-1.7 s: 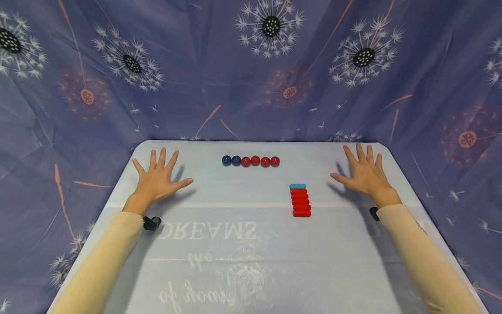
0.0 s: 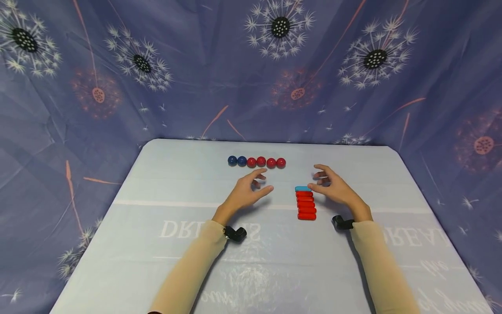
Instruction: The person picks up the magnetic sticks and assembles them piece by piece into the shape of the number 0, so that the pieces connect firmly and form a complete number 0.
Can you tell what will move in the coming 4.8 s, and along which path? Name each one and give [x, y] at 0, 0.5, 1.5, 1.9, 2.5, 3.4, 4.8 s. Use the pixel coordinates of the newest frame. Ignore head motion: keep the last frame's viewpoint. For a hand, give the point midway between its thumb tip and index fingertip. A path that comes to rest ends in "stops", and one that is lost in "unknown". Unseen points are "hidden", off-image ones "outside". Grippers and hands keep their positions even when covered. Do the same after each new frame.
light blue magnetic stick: [303, 188] [303, 188] [302, 188] [302, 187] [297, 180] [266, 182] [263, 189]
left hand: [270, 180] [289, 182] [299, 187] [298, 185] [294, 180] [264, 181] [259, 189]
right hand: [314, 177] [311, 182] [309, 188] [309, 186] [301, 180] [270, 183] [267, 189]

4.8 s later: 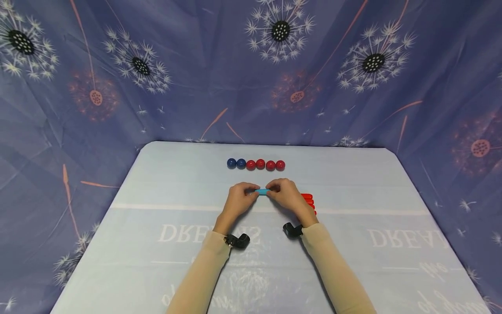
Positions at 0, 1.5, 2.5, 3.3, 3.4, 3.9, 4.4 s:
red magnetic ball: [280, 165] [280, 165] [280, 165] [283, 166] [283, 167] [280, 172] [277, 181]
right hand: [266, 192] [282, 161] [281, 164] [284, 164] [284, 165] [282, 172] [279, 181]

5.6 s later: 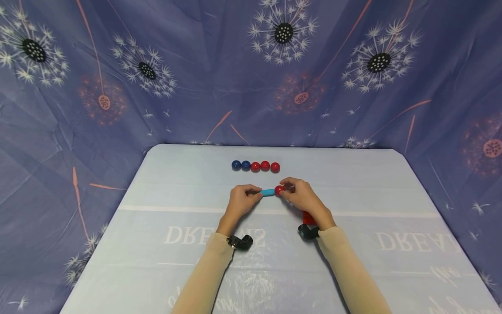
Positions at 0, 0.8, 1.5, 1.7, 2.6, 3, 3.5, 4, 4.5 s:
dark blue magnetic ball: [236, 165] [236, 165] [236, 165] [236, 165] [237, 166] [235, 167] [237, 171] [242, 179] [249, 185]
left hand: [262, 193] [262, 192] [245, 172] [239, 166] [237, 165] [235, 166] [237, 171] [242, 179] [248, 186]

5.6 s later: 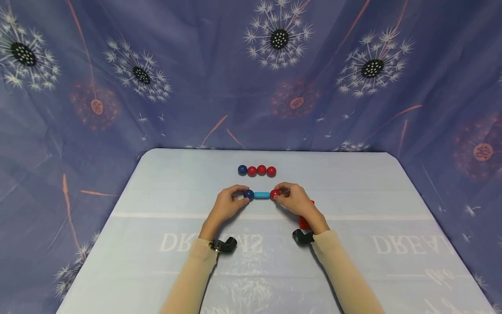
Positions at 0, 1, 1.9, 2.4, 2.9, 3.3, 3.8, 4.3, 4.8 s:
red magnetic stick: hidden hidden [305, 202] [305, 202] [305, 201] [304, 199] [297, 194] [283, 196] [268, 196]
right hand: [274, 195] [285, 187] [312, 194] [312, 201] [311, 202] [311, 200] [303, 196] [283, 197] [273, 199]

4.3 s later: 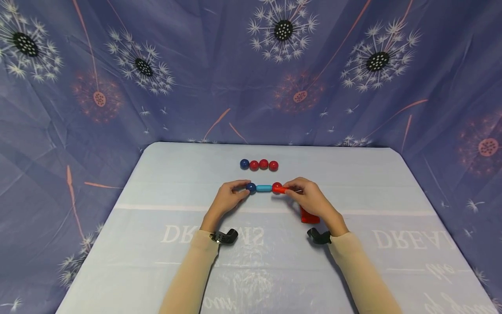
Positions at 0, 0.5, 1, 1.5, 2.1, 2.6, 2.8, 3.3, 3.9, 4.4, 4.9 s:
red magnetic stick: [285, 190] [271, 191] [265, 193] [263, 195] [262, 194] [262, 193] [262, 193] [262, 193] [262, 192] [262, 193] [261, 198]
right hand: [285, 192] [275, 193] [270, 195] [267, 197] [266, 195] [266, 195] [266, 195] [265, 195] [266, 193] [266, 196] [263, 202]

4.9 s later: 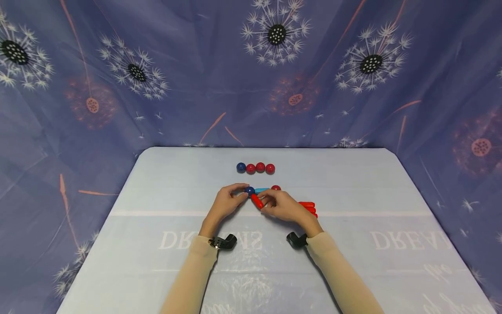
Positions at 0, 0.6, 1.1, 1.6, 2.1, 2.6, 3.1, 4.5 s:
right hand: [260, 206] [256, 207] [254, 206] [252, 208] [256, 204] [266, 191] [279, 169] [272, 168]

